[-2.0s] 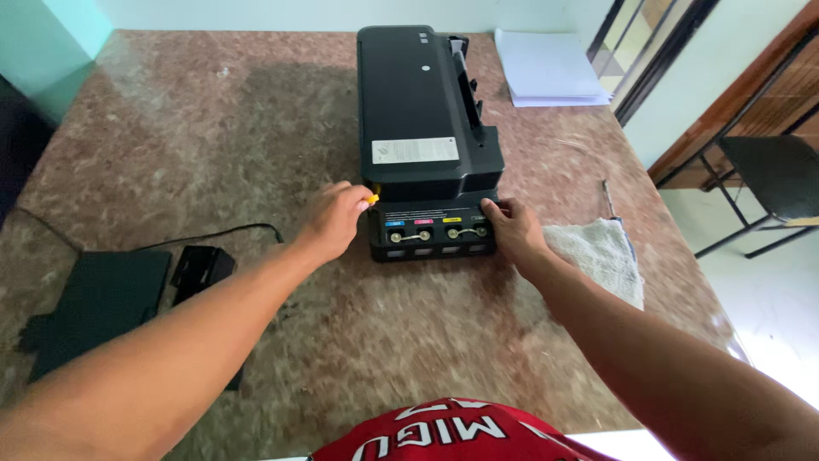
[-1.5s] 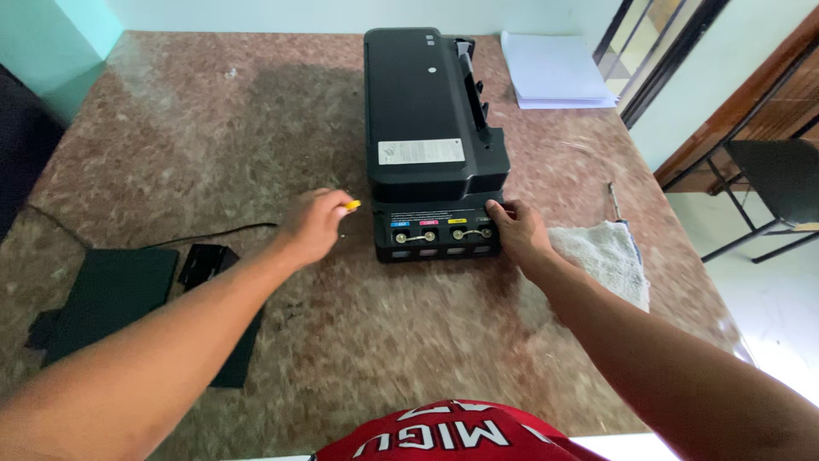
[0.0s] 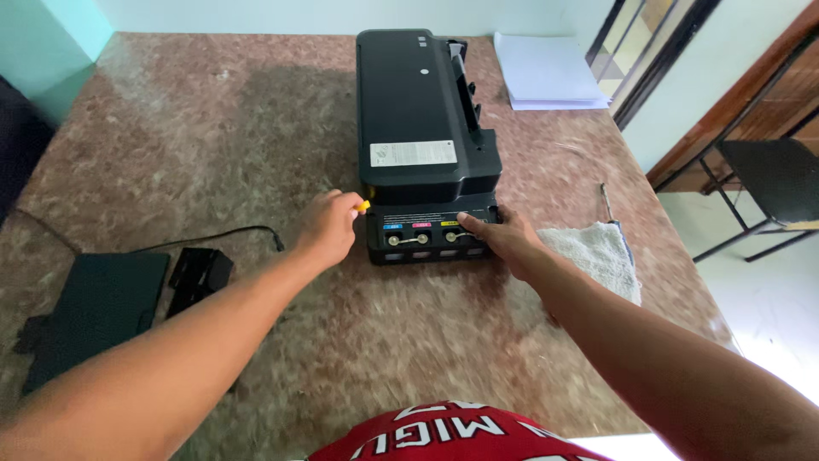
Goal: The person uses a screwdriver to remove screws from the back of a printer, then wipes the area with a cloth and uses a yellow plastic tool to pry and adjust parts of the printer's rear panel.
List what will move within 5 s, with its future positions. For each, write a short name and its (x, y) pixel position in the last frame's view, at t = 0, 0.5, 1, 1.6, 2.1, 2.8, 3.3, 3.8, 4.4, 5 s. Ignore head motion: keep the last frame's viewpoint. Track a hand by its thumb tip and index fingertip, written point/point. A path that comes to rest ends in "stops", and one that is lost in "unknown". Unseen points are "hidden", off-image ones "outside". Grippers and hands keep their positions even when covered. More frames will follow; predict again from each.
small yellow plastic brush: (363, 206) (360, 208) (357, 215) (356, 214) (361, 217) (360, 213) (339, 208) (364, 219) (383, 205) (460, 208)
left hand: (355, 210)/(361, 205) (357, 207)/(357, 205) (355, 203)/(359, 215) (355, 202)/(360, 211) (360, 207)/(365, 216) (359, 206)/(364, 215) (341, 200)/(348, 207) (365, 214)/(363, 226) (380, 207)/(379, 210) (448, 217)/(451, 206)

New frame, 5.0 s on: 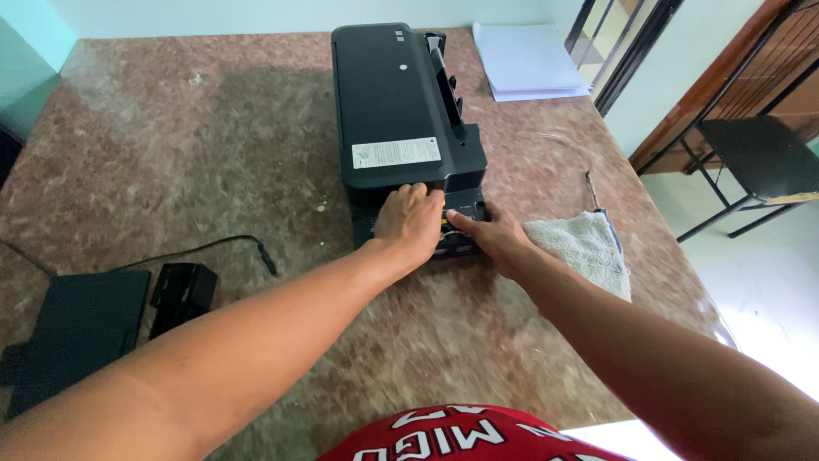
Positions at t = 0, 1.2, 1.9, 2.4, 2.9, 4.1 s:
small yellow plastic brush: (443, 205) (443, 206) (425, 198) (442, 194) (455, 194) (454, 190)
left hand: (431, 214)/(433, 203) (427, 215)/(440, 203) (401, 213)/(395, 183) (398, 220)/(367, 231) (396, 221)/(384, 234) (391, 223)/(380, 236)
right hand: (450, 213)/(462, 211) (449, 216)/(468, 213) (434, 204)/(444, 203) (442, 189)/(466, 199) (459, 187)/(474, 207) (463, 185)/(473, 192)

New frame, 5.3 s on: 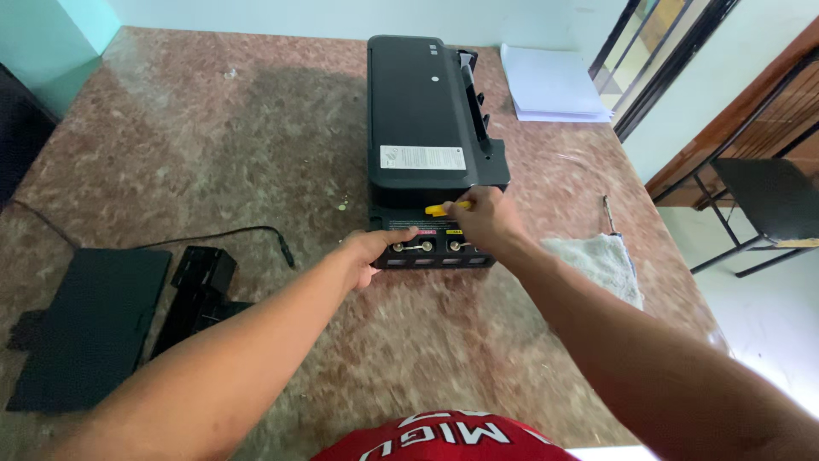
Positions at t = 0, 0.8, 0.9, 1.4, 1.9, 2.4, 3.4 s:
small yellow plastic brush: (443, 209) (391, 206) (407, 209) (389, 206) (393, 208) (467, 211) (502, 205)
right hand: (450, 207)/(464, 212) (394, 205)/(407, 211) (412, 210)/(424, 214) (395, 205)/(409, 215) (404, 208)/(418, 216) (476, 210)/(486, 223) (514, 204)/(520, 212)

